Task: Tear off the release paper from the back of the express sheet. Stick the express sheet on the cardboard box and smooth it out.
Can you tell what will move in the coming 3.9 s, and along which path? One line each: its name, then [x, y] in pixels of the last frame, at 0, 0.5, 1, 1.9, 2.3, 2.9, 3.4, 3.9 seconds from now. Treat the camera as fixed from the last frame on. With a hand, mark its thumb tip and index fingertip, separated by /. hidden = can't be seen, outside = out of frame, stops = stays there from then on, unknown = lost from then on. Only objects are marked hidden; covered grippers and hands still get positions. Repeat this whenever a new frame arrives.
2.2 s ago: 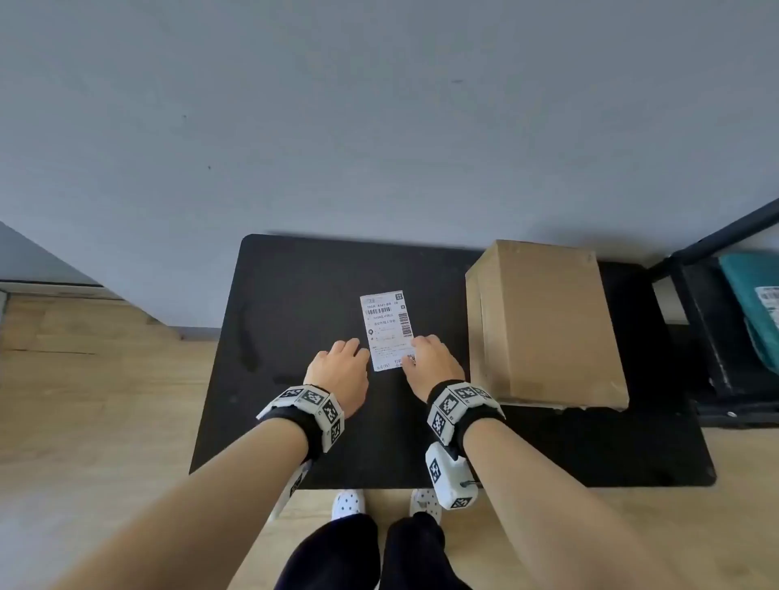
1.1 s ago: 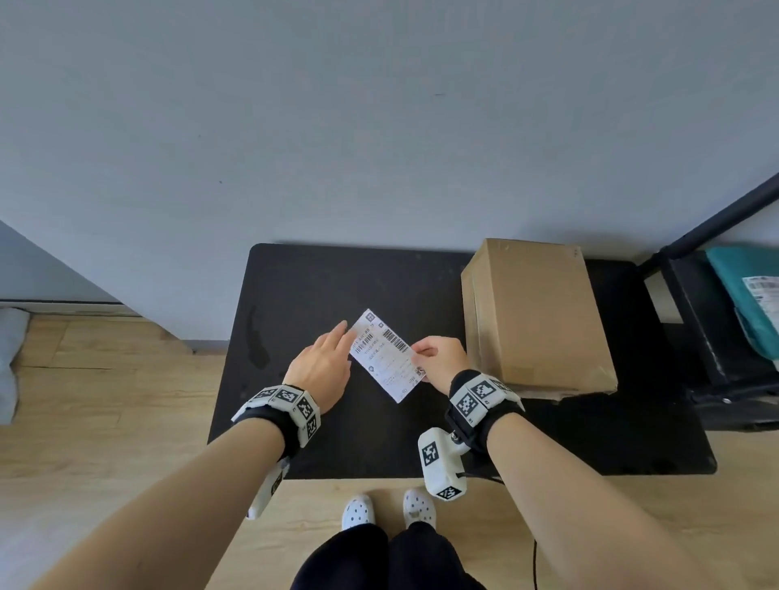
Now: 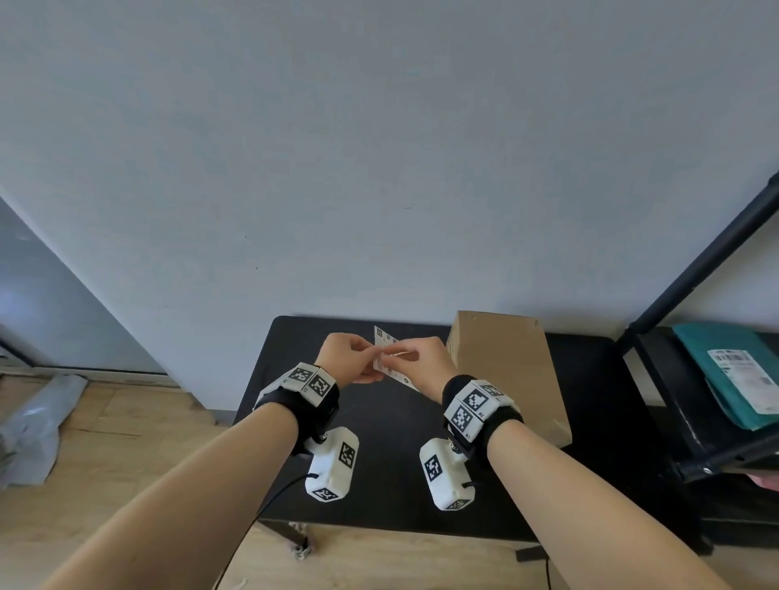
white printed shipping label: [393, 359] [400, 392] [394, 399] [419, 369] [438, 358] [446, 342] [423, 326] [453, 327]
blank white release paper: hidden hidden hidden [397, 380] [387, 392] [376, 409] stops
left hand: [379, 349]/[379, 358] [383, 363]/[393, 364] [392, 361]/[394, 363] [367, 391]/[364, 383] [347, 408]/[352, 399] [338, 413]/[346, 410] [414, 351]/[401, 339] [429, 325]/[428, 327]
right hand: [381, 360]/[381, 350] [388, 368]/[387, 361] [396, 367]/[391, 360] [429, 345]/[426, 349] [453, 331]/[449, 338] [460, 325]/[457, 334] [440, 318]/[433, 322] [487, 293]/[477, 312]

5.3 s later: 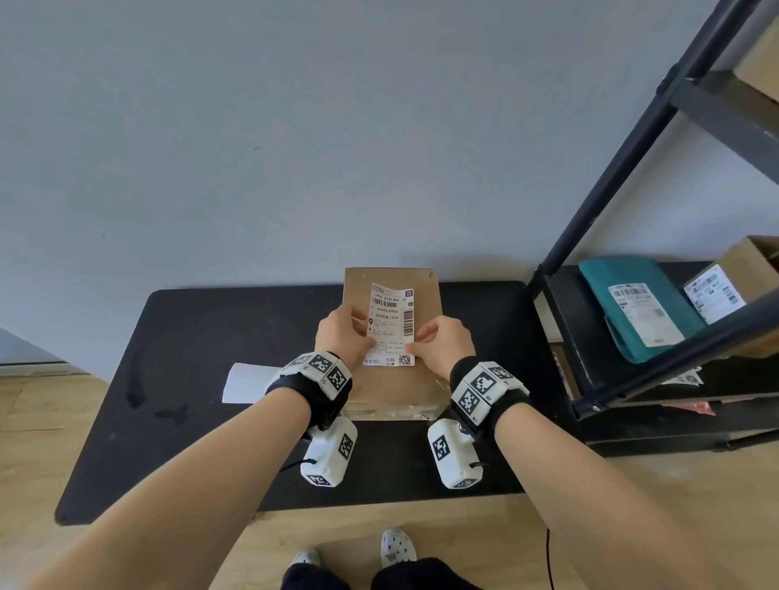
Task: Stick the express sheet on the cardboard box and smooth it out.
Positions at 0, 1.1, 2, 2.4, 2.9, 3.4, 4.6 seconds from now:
left hand: [370, 339]/[364, 319] [358, 381]/[355, 342] [373, 386]/[364, 323] [372, 384]/[364, 324] [372, 385]/[359, 325] [373, 385]/[360, 325] [374, 401]/[383, 358]
right hand: [405, 346]/[416, 336] [365, 392]/[369, 356] [401, 337]/[411, 310] [391, 315]/[396, 293] [371, 329]/[372, 304] [374, 383]/[369, 349] [401, 394]/[398, 356]

